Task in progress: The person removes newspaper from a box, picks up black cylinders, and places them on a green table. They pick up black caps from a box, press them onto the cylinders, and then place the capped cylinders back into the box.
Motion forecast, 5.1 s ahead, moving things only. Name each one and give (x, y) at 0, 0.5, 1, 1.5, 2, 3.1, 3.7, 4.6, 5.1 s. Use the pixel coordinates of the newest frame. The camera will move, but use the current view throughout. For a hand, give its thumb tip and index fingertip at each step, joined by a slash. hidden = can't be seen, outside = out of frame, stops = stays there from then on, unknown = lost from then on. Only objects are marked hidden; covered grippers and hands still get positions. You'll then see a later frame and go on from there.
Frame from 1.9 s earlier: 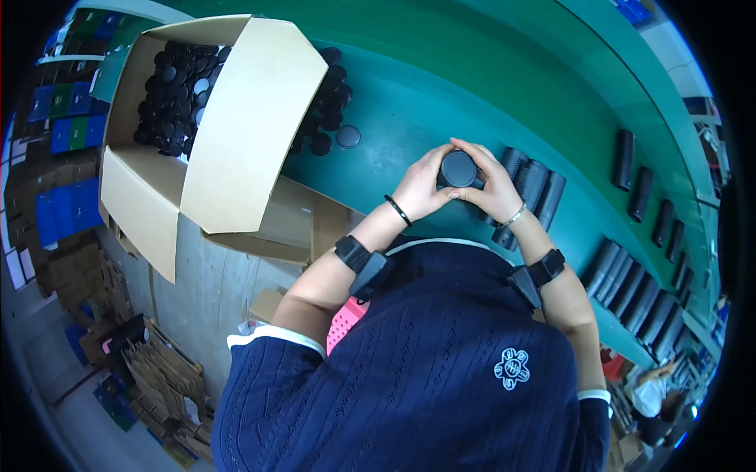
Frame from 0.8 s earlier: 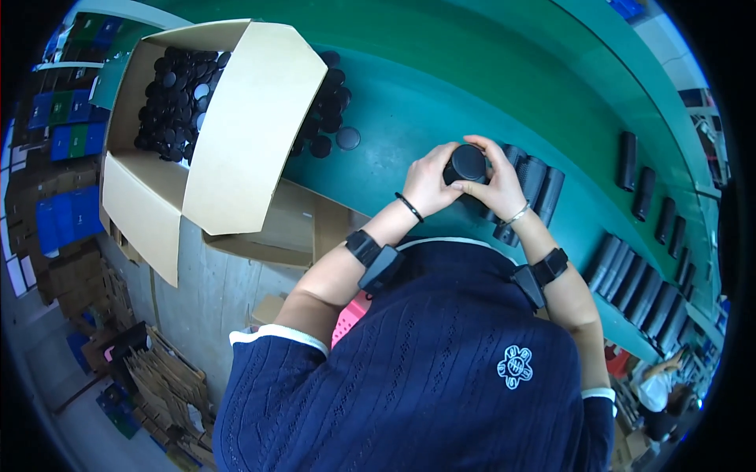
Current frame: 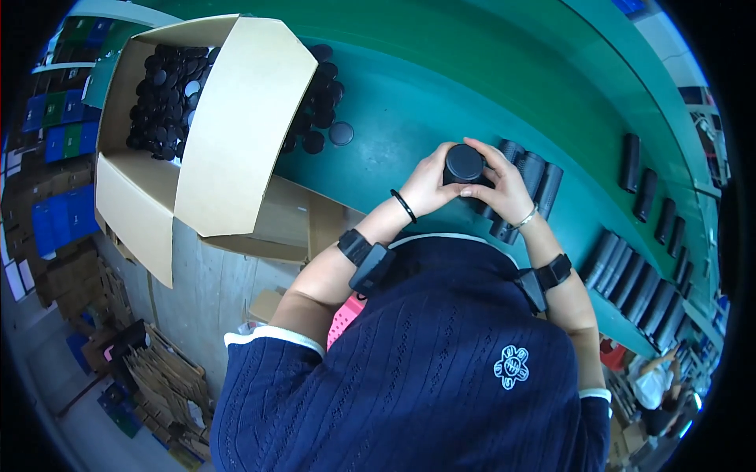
black capped cylinder: (463, 165) (457, 167) (451, 175) (454, 164) (455, 164) (459, 130) (471, 112) (469, 153) (472, 155)
left hand: (471, 191)/(461, 147) (462, 186)/(452, 144) (463, 197)/(458, 154) (467, 186)/(458, 142) (456, 188)/(451, 141) (468, 152)/(468, 109) (474, 126)/(468, 100) (473, 173)/(468, 128) (471, 171)/(464, 133)
right hand: (465, 191)/(465, 144) (473, 188)/(468, 146) (467, 197)/(464, 152) (467, 193)/(467, 147) (456, 190)/(461, 140) (490, 152)/(493, 111) (482, 115)/(477, 95) (470, 174)/(475, 127) (467, 171)/(476, 130)

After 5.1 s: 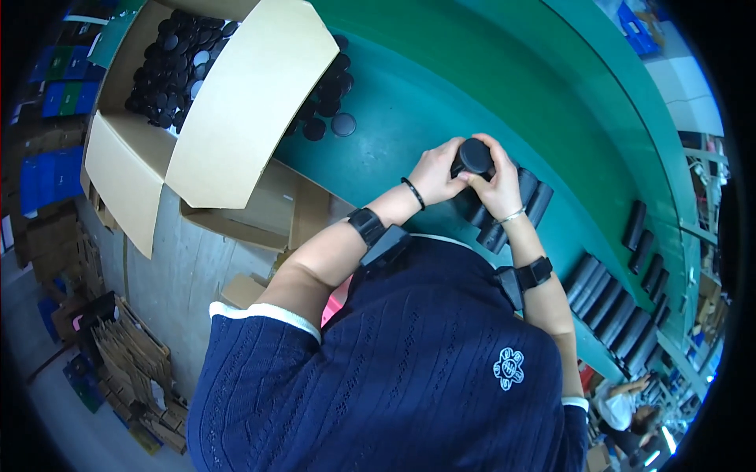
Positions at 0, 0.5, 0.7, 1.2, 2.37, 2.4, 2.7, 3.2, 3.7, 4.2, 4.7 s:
black capped cylinder: (471, 160) (468, 162) (463, 163) (462, 174) (467, 186) (468, 186) (472, 190) (513, 167) (615, 191) (630, 188) (630, 188)
black capped cylinder: (513, 206) (513, 206) (513, 206) (513, 206) (513, 206) (513, 206) (513, 206) (513, 206) (530, 216) (535, 168) (489, 173)
left hand: (468, 176)/(466, 139) (468, 184)/(469, 140) (466, 183)/(463, 139) (462, 190)/(460, 145) (463, 204)/(462, 167) (463, 203)/(463, 166) (462, 204)/(465, 170) (487, 164)/(477, 129) (543, 210)/(531, 159) (510, 186)/(518, 137) (483, 188)/(482, 154)
right hand: (465, 175)/(479, 137) (466, 184)/(473, 137) (459, 182)/(466, 139) (470, 196)/(472, 145) (457, 211)/(472, 164) (458, 212)/(472, 164) (466, 196)/(472, 169) (481, 209)/(506, 149) (590, 194)/(613, 191) (529, 172)/(516, 162) (493, 168)/(488, 159)

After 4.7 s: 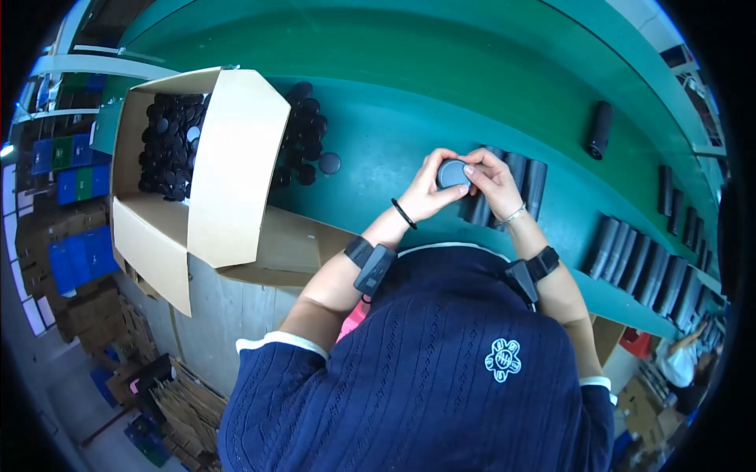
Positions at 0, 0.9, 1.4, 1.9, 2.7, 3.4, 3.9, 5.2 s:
black capped cylinder: (452, 176) (441, 175) (422, 163) (557, 102) (608, 134) stops
black capped cylinder: (484, 189) (484, 189) (484, 189) (480, 186) (464, 179) (454, 157) (488, 141) (566, 105)
black capped cylinder: (512, 183) (512, 183) (512, 183) (512, 183) (512, 183) (512, 183) (512, 183) (482, 162)
left hand: (464, 189)/(455, 157) (466, 209)/(461, 167) (384, 136)/(414, 122) (499, 181)/(469, 148) (468, 206)/(466, 159) (465, 189)/(454, 144) (486, 141)/(474, 115) (496, 187)/(475, 146)
right hand: (466, 167)/(460, 160) (473, 180)/(464, 172) (461, 205)/(452, 150) (556, 119)/(576, 111) (476, 182)/(469, 163) (479, 162)/(467, 147) (483, 183)/(492, 145) (500, 163)/(495, 146)

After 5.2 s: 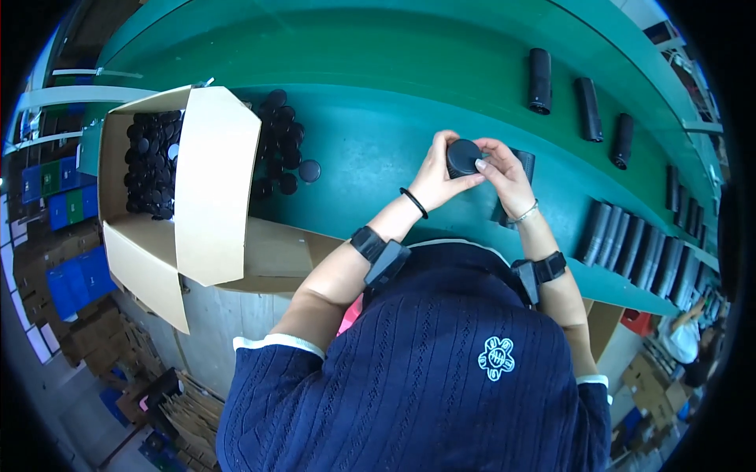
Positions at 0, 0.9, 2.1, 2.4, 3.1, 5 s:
black capped cylinder: (463, 159) (434, 210) (400, 218) (459, 119) (544, 88) (544, 88)
black capped cylinder: (520, 183) (520, 183) (520, 183) (520, 183) (466, 198) (444, 181)
left hand: (480, 182)/(456, 141) (471, 215)/(451, 187) (417, 165)/(426, 153) (393, 132)/(406, 130) (475, 174)/(462, 157) (458, 195)/(440, 154)
right hand: (482, 158)/(476, 140) (469, 197)/(457, 176) (443, 191)/(444, 158) (469, 148)/(488, 113) (485, 187)/(481, 168) (457, 215)/(463, 168)

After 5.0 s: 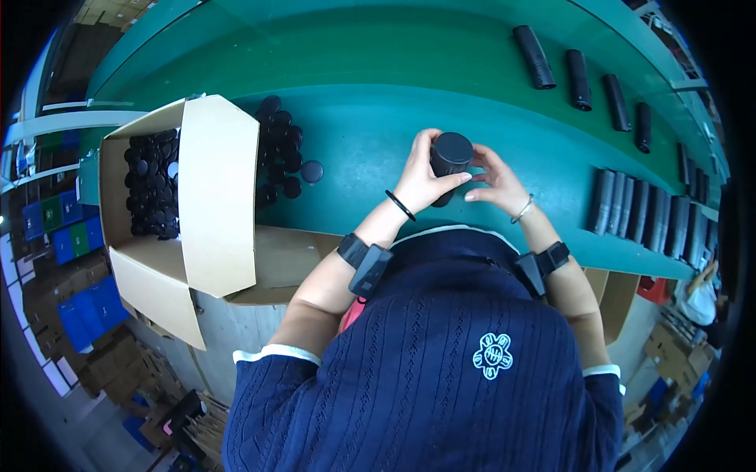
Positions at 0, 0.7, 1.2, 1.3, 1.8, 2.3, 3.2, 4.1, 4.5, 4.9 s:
black capped cylinder: (449, 163) (450, 166) (426, 132) (427, 132) (433, 136) (440, 97) (565, 73) stops
newspaper sheet: hidden hidden hidden hidden hidden hidden (579, 310) (537, 258) (547, 273) (547, 273)
left hand: (465, 176)/(442, 137) (464, 184)/(451, 144) (443, 151)/(429, 117) (443, 154)/(425, 115) (446, 156)/(429, 118) (380, 103)/(394, 99) (531, 299)/(528, 299) (538, 226)/(544, 218) (540, 229)/(553, 226) (535, 289)/(538, 276)
right hand: (466, 196)/(466, 149) (467, 169)/(462, 150) (446, 141)/(436, 114) (440, 151)/(436, 113) (443, 144)/(436, 116) (439, 136)/(455, 93) (498, 338)/(498, 335) (506, 321)/(508, 320) (517, 313)/(519, 322) (524, 309)/(524, 315)

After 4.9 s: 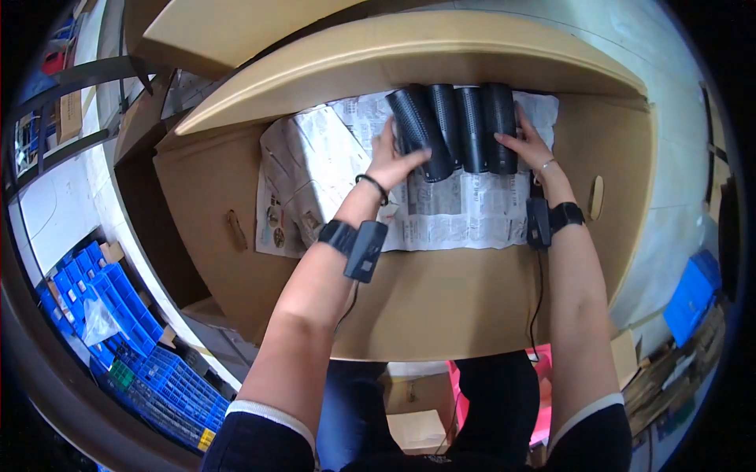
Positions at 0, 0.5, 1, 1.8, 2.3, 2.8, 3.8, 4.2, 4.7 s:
bunch of black cylinders: (458, 130) (455, 136) (443, 198) outside outside outside outside stops
black capped cylinder: hidden hidden hidden hidden hidden outside outside outside (163, 437)
left hand: (426, 147)/(396, 121) (432, 119)/(418, 116) (410, 187)/(419, 166) outside outside outside outside outside outside
right hand: (497, 135)/(514, 109) (490, 137)/(495, 114) (478, 209)/(470, 169) outside outside outside/(189, 450) outside outside (179, 458)/(160, 452)

